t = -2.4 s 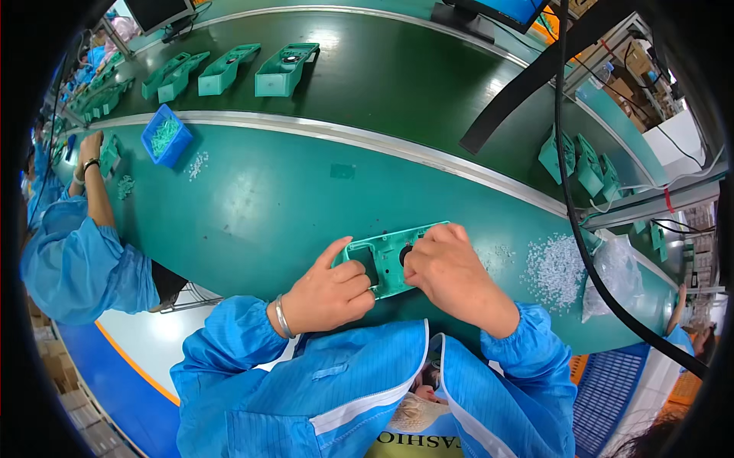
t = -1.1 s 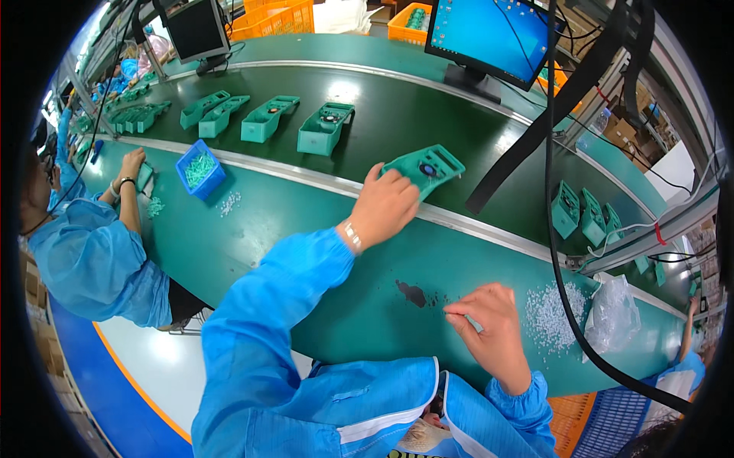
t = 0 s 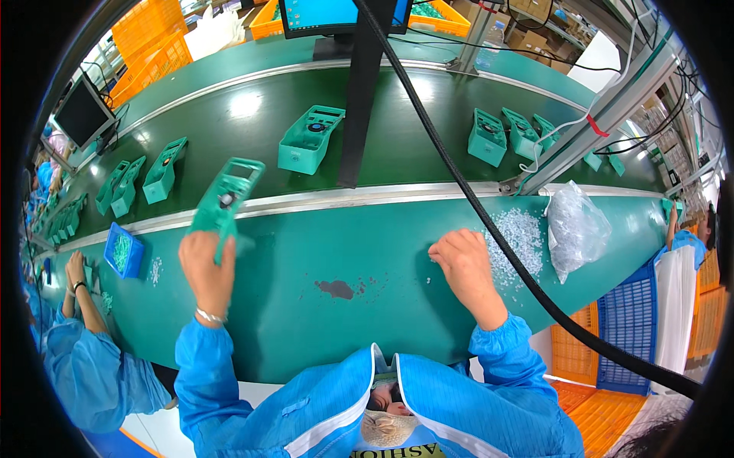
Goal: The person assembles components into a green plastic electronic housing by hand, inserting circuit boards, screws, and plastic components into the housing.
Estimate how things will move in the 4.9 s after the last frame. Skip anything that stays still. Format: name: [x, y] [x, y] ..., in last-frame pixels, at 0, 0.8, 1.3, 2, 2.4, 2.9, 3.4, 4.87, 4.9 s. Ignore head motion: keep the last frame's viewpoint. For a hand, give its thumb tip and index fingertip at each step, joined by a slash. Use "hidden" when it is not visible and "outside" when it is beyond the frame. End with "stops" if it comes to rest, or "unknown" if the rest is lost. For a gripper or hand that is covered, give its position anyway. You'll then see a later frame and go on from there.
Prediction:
green plastic housing: [226, 204] [319, 325] [315, 325] [310, 325] [308, 323] [321, 320] [318, 321] [308, 320] [308, 321]
left hand: [228, 243]/[219, 240] [330, 363]/[328, 359] [328, 361]/[326, 361] [322, 363]/[321, 363] [318, 366]/[315, 362] [317, 366]/[313, 360] [316, 366]/[311, 361] [312, 358]/[304, 356] [312, 358]/[304, 356]
right hand: [432, 257]/[434, 255] [351, 292]/[350, 288] [346, 289]/[346, 288] [339, 293]/[339, 293] [334, 317]/[325, 294] [438, 250]/[439, 248] [436, 253]/[436, 250] [342, 337]/[336, 333] [343, 337]/[336, 333]

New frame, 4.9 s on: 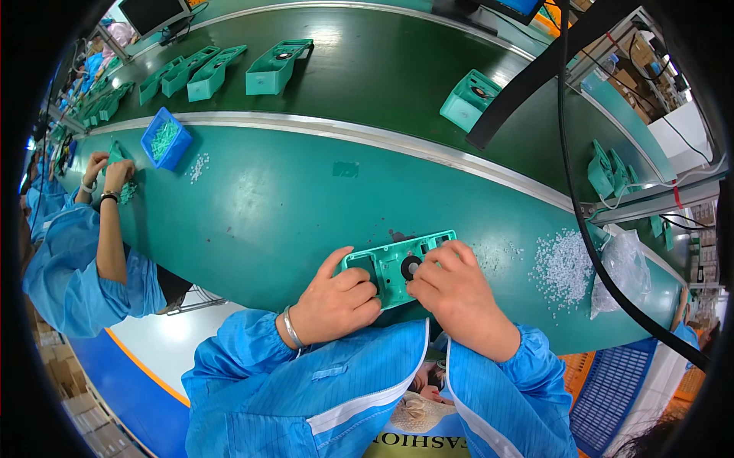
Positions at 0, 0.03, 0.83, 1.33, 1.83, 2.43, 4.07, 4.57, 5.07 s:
green plastic housing: [397, 271] [397, 272] [393, 264] [397, 72] [435, 78] stops
green plastic housing: [276, 66] [276, 66] [276, 66] [276, 66] [276, 66] [300, 54] hidden [361, 271] [367, 270]
left hand: [373, 309]/[369, 305] [373, 309]/[369, 305] [366, 307]/[364, 302] [383, 107]/[374, 104] [361, 80]/[361, 55] [297, 81]/[292, 67] unknown
right hand: [423, 298]/[417, 291] [423, 298]/[417, 292] [403, 288]/[403, 280] [491, 267]/[495, 259] [503, 245]/[508, 244] [502, 242]/[505, 244] [390, 246]/[387, 237] [383, 265]/[379, 245] [504, 250]/[508, 244]

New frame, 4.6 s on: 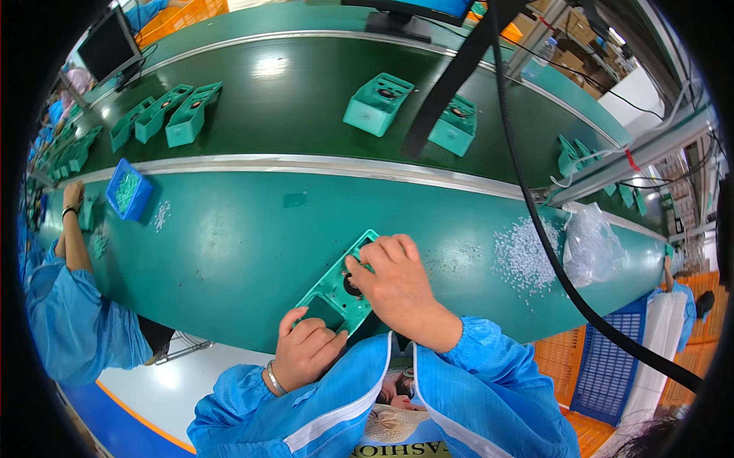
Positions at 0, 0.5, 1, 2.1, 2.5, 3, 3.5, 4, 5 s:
green plastic housing: [343, 289] [347, 286] [346, 287] [334, 285] [333, 286] [330, 285] [294, 223] [327, 84] [351, 94]
green plastic housing: [190, 114] [190, 114] [190, 114] [190, 114] [190, 114] [190, 114] [190, 114] [190, 114] [210, 117]
left hand: [336, 345]/[344, 336] [331, 343]/[336, 336] [329, 344]/[336, 338] [310, 328]/[317, 321] [311, 328]/[317, 321] [310, 327]/[318, 321] [277, 269]/[280, 260] [324, 106]/[323, 98] [212, 139]/[203, 139]
right hand: [361, 280]/[354, 262] [471, 247]/[474, 240] [469, 248]/[473, 246] [363, 305]/[360, 301] [365, 306]/[358, 301] [352, 306]/[350, 300] [380, 292]/[378, 280] [474, 257]/[478, 250] [463, 261]/[465, 260]

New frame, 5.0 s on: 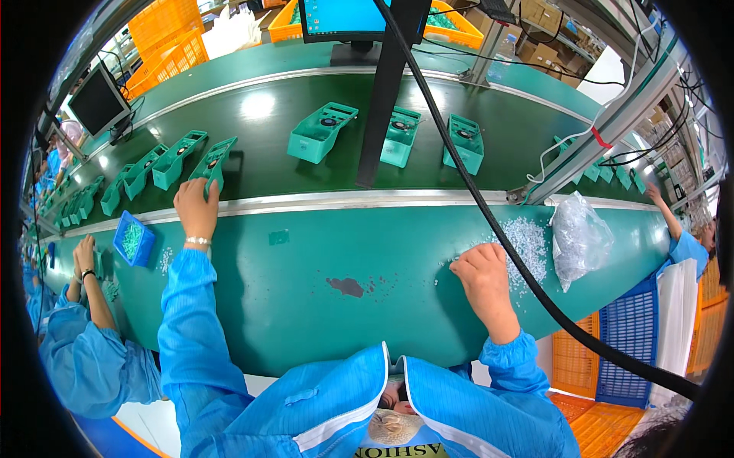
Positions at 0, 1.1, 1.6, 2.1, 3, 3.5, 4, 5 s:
green plastic housing: [212, 166] [330, 323] [320, 322] [324, 320] [333, 316] [332, 316] [334, 316] [323, 319]
left hand: [216, 184]/[208, 184] [336, 369]/[330, 372] [327, 373]/[325, 373] [321, 373]/[320, 371] [320, 372]/[320, 371] [319, 372]/[319, 371] [321, 373]/[320, 371] [311, 364]/[307, 363]
right hand: [457, 269]/[458, 268] [343, 290]/[343, 288] [338, 308]/[339, 301] [345, 311]/[331, 295] [462, 269]/[464, 266] [464, 272]/[466, 269] [464, 273]/[466, 270] [353, 331]/[347, 327]

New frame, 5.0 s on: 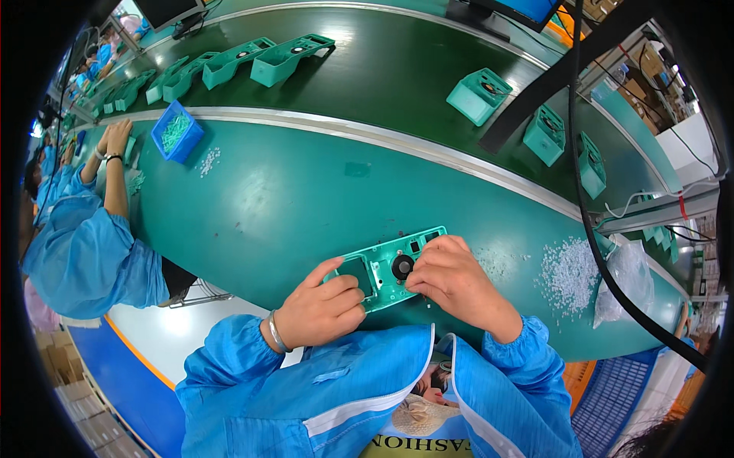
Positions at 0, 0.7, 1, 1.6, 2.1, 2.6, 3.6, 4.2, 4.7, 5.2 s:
green plastic housing: [388, 271] [385, 271] [385, 270] [386, 267] [363, 134] [449, 68] [446, 80] stops
green plastic housing: [288, 60] [288, 60] [288, 60] [288, 60] [288, 60] [288, 60] [318, 69] [405, 245] [399, 280] [384, 287]
left hand: [354, 314]/[352, 313] [356, 312]/[350, 312] [358, 311]/[352, 312] [358, 308]/[352, 309] [345, 185]/[339, 180] [416, 85]/[415, 66] [286, 102]/[285, 91] [338, 294]/[349, 283] [354, 323]/[367, 314] [360, 330]/[374, 322]
right hand: [414, 293]/[412, 287] [416, 294]/[409, 287] [409, 295]/[408, 286] [404, 285]/[407, 282] [467, 280]/[471, 273] [527, 262]/[532, 258] [529, 262]/[527, 260] [526, 263]/[528, 260] [476, 263]/[479, 258] [412, 255]/[412, 252]

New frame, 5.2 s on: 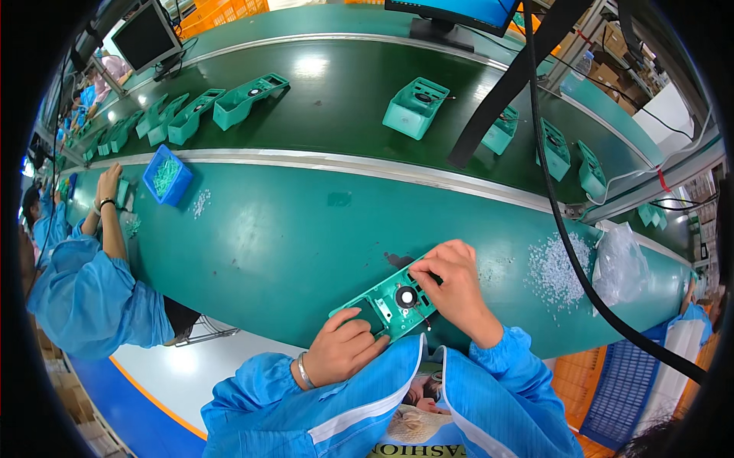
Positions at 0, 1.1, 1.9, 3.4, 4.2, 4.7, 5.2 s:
green plastic housing: [392, 305] [391, 298] [391, 300] [376, 295] stops
left hand: [373, 348]/[385, 338] [357, 348]/[371, 339] [356, 351]/[371, 340] [351, 335]/[358, 327] stops
right hand: [413, 273]/[413, 270] [511, 257]/[517, 255] [512, 264]/[515, 260] [405, 316]/[395, 310] [400, 319]/[402, 314] [396, 310]/[395, 305] [388, 313]/[388, 308]

